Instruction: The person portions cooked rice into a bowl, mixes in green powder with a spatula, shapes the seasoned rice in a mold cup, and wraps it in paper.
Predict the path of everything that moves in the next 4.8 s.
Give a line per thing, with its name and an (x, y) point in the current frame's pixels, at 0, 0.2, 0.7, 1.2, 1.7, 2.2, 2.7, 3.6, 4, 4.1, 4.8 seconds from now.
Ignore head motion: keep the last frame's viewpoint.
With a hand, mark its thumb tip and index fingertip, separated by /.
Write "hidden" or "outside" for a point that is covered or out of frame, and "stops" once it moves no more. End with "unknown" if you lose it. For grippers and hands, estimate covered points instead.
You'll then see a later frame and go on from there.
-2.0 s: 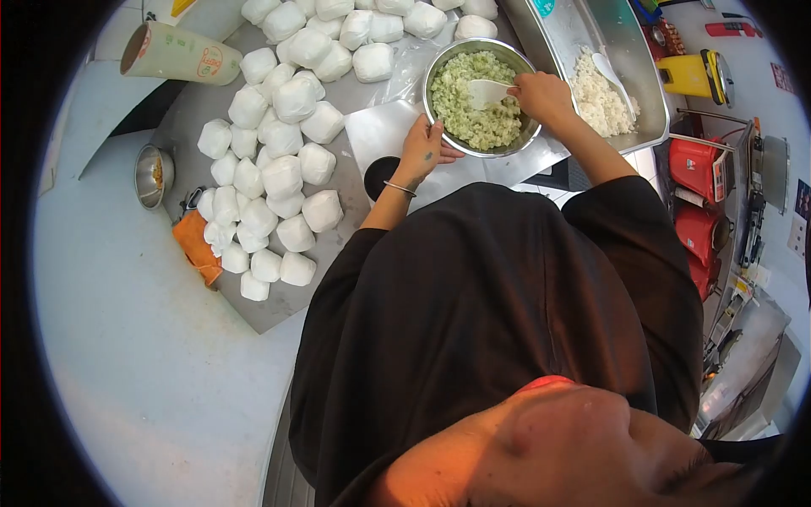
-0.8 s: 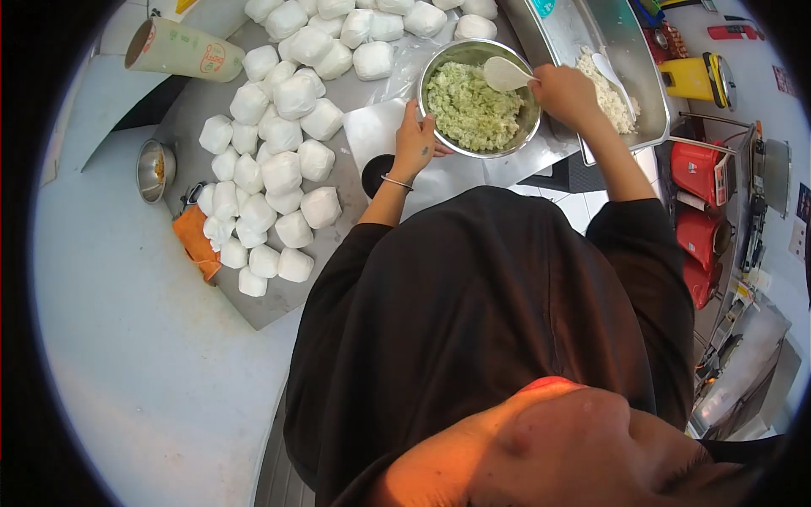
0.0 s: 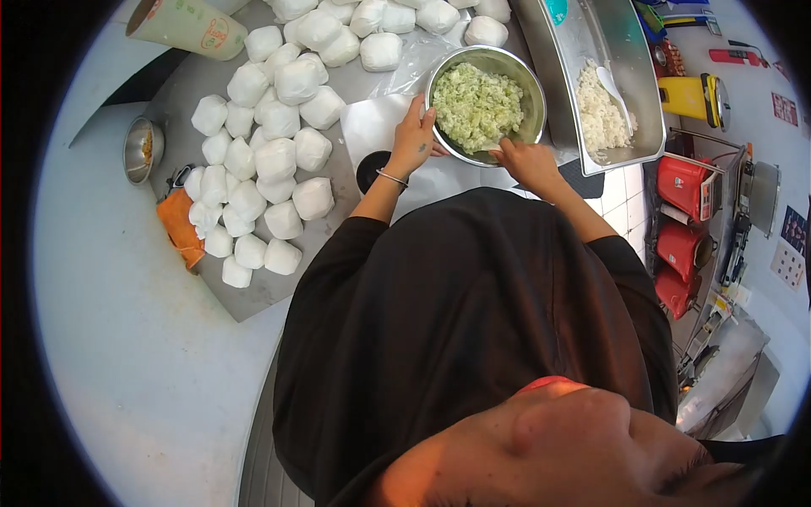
white plastic rice paddle: (487, 148) (470, 133) (521, 96) (512, 108) (516, 119) (509, 114) (505, 117) (503, 108) (519, 116) (523, 118) (517, 103)
black mold cup: (375, 172) (375, 172) (375, 172) (375, 172) (388, 167) (378, 173) (378, 173) (399, 165) (442, 129) (444, 125) (433, 99)
white wrapping paper sheet: (380, 134) (380, 134) (380, 134) (380, 134) (380, 134) (411, 157) (411, 157) (420, 159) stops
left hand: (434, 111)/(426, 96) (434, 110)/(426, 96) (433, 121)/(431, 113) (442, 116)/(445, 113) (404, 167)/(375, 144) (377, 209)/(363, 209) (370, 204)/(356, 202) (429, 178)/(376, 151) (465, 144)/(435, 123) (465, 139)/(436, 119) (443, 108)/(428, 95)
right hand: (493, 155)/(509, 151) (489, 146)/(504, 147) (545, 105)/(543, 123) (529, 115)/(543, 123) (539, 139)/(544, 134) (507, 172)/(509, 165) (512, 148)/(509, 140) (522, 120)/(532, 121) (544, 131)/(546, 128) (554, 129)/(554, 123) (548, 128)/(538, 111)

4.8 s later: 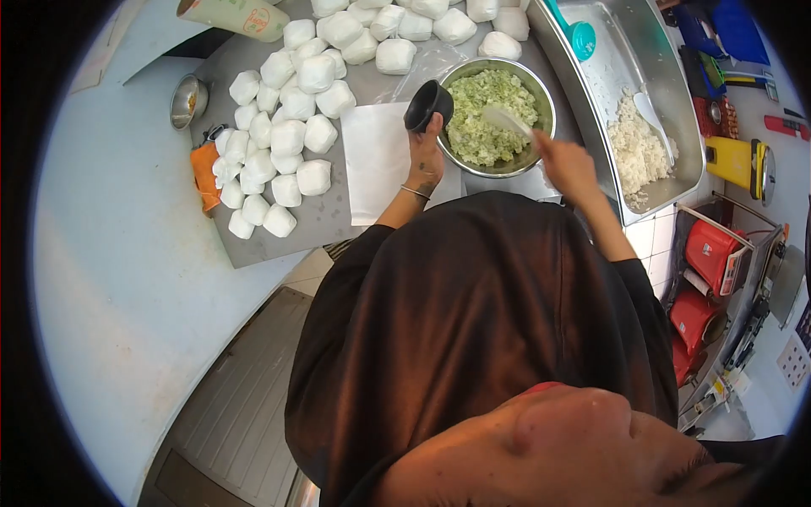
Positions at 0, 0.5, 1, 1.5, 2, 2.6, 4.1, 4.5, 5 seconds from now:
white plastic rice paddle: (509, 122) (507, 120) (485, 125) (511, 127) (503, 120) (478, 123) (527, 109) (494, 137) (502, 135)
black mold cup: (428, 106) (427, 92) (433, 92) (414, 111) (479, 121) (469, 124) (471, 118) (475, 130) (482, 126)
molded green rice portion: hidden hidden hidden hidden hidden (472, 136) (476, 115) (473, 129) (489, 126)
left hand: (431, 117)/(424, 103) (436, 103)/(421, 89) (440, 102)/(426, 90) (428, 125)/(397, 90) (469, 90)/(475, 93) (456, 93)/(481, 98) (454, 86)/(482, 99) (470, 89)/(493, 108) (473, 91)/(492, 114)
right hand: (534, 152)/(530, 133) (523, 131)/(531, 132) (495, 135)/(501, 131) (521, 133)/(522, 131) (530, 162)/(528, 142) (508, 133)/(521, 145) (549, 146)/(551, 139) (513, 144)/(530, 164) (520, 140)/(531, 172)

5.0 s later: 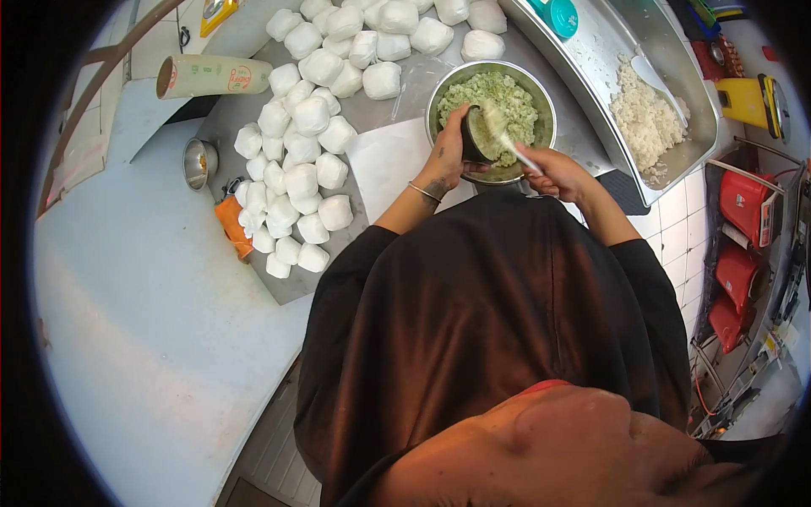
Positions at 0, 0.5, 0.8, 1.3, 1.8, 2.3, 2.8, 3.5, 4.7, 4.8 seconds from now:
white plastic rice paddle: (504, 137) (486, 142) (485, 145) (510, 135) (481, 152) (494, 142) (506, 145) stops
black mold cup: (480, 134) (472, 133) (482, 146) (459, 138) (467, 145) (461, 151) (405, 175) (387, 188) stops
molded green rice portion: (485, 134) (475, 131) (469, 133) (460, 137) (465, 147) (462, 149) (405, 173) (387, 188) stops
left hand: (460, 104)/(487, 120) (451, 104)/(466, 105) (466, 123)/(475, 115) (428, 121)/(466, 120) (445, 115)/(482, 137) (433, 127)/(473, 146) (375, 166)/(414, 160) (359, 187)/(396, 171) (356, 192)/(389, 175) (354, 190)/(389, 173)
right hand: (520, 142)/(538, 172) (503, 160)/(515, 184) (498, 168)/(524, 199) (534, 144)/(522, 155) (508, 172)/(499, 159) (518, 159)/(508, 151) (566, 98)/(558, 85) (553, 84)/(546, 64) (527, 128)/(515, 122) (523, 127)/(511, 121)

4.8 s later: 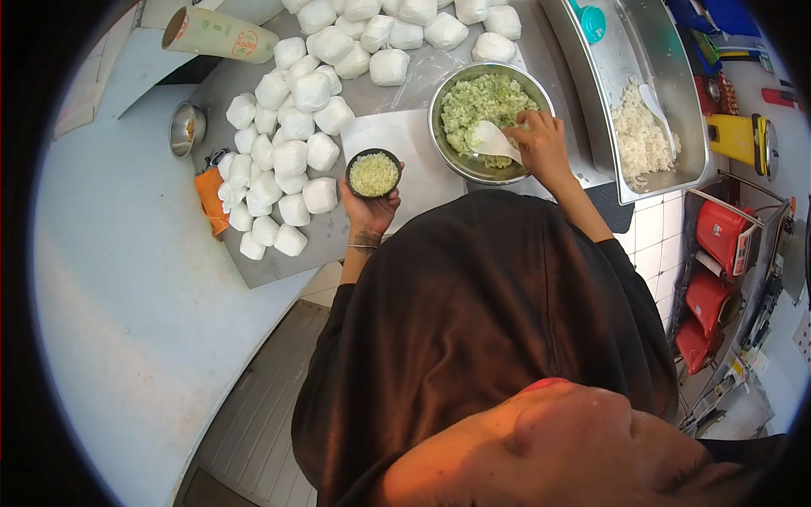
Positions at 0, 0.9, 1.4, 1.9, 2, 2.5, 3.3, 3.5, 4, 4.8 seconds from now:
steel mixing bowl of green rice: (492, 123) (492, 123) (492, 123) (520, 111) stops
white plastic rice paddle: (501, 144) (501, 144) (501, 144) (533, 132) (539, 131) stops
black mold cup: (374, 174) (369, 177) (396, 165) (445, 141) (453, 141) (432, 172) (450, 167) (480, 171) stops
white wrapping paper sheet: (412, 171) (412, 171) (412, 171) (412, 171) (412, 171) (412, 171) (412, 171) (412, 171) (328, 224) (313, 228)
molded green rice portion: (374, 174) (369, 177) (396, 166) (444, 140) (453, 140) (433, 172) (402, 174) stops
left hand: (347, 172)/(384, 158) (343, 175)/(379, 160) (370, 155)/(408, 147) (416, 127)/(454, 133) (423, 130)/(464, 135) (386, 187)/(381, 179) (366, 237)/(366, 227) (365, 234)/(364, 228) (367, 230)/(365, 224) (373, 229)/(363, 220)
right hand: (527, 130)/(516, 122) (556, 82)/(558, 80) (554, 131)/(561, 123) (573, 142)/(576, 129) (564, 142)/(568, 129) (434, 158)/(411, 169) (417, 192)/(434, 160) (450, 193)/(465, 167) (420, 227)/(418, 221) (395, 222)/(396, 217)

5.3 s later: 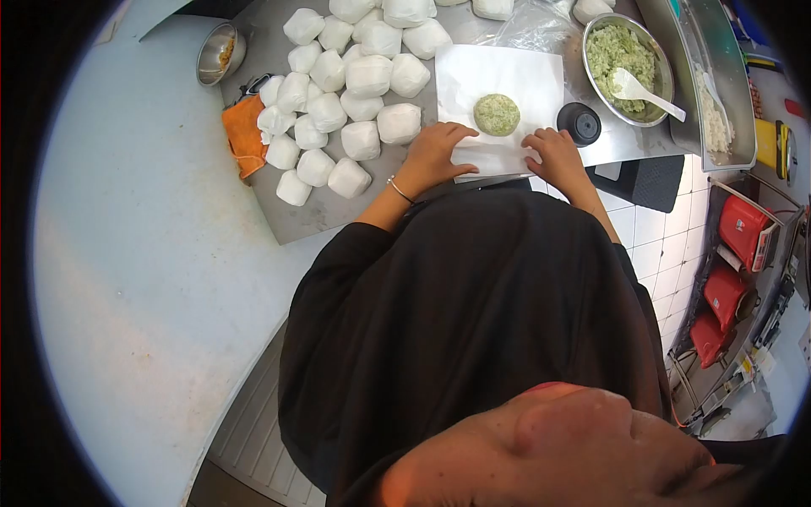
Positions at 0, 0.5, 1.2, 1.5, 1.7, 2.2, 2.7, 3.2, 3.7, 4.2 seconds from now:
white wrapping paper sheet: (499, 106) (502, 115) (501, 91) (497, 80) (495, 90) (502, 75) (501, 73) (482, 74) (489, 72) (494, 81)
left hand: (471, 152)/(469, 145) (450, 145)/(448, 140) (451, 114)/(440, 123) (445, 109)/(439, 116) (468, 142)/(467, 152) (485, 136)/(486, 125) (444, 113)/(439, 116) (454, 127)/(439, 114) (449, 125)/(450, 129) (453, 95)/(433, 84)
right hand: (530, 160)/(530, 152) (546, 156)/(548, 150) (532, 139)/(535, 118) (512, 149)/(498, 127) (524, 115)/(522, 93) (525, 95)/(533, 75) (497, 119)/(519, 77) unknown

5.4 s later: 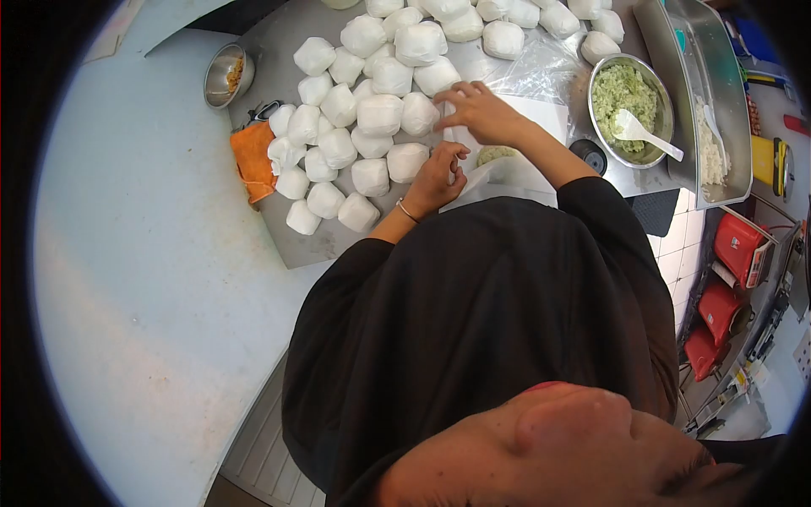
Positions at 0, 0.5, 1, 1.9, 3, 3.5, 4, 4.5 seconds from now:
left hand: (460, 172)/(466, 150) (463, 161)/(455, 141) (485, 174)/(484, 166) (466, 192)/(472, 175) (466, 176)/(475, 167) (474, 165)/(470, 159) (476, 158)/(475, 150) (469, 168)/(475, 167)
right hand: (471, 121)/(446, 125) (494, 120)/(483, 110) (513, 128)/(508, 116) (512, 196)/(502, 171) (535, 185)/(528, 172) (531, 180)/(533, 167) (526, 168)/(531, 156) (534, 182)/(530, 170)

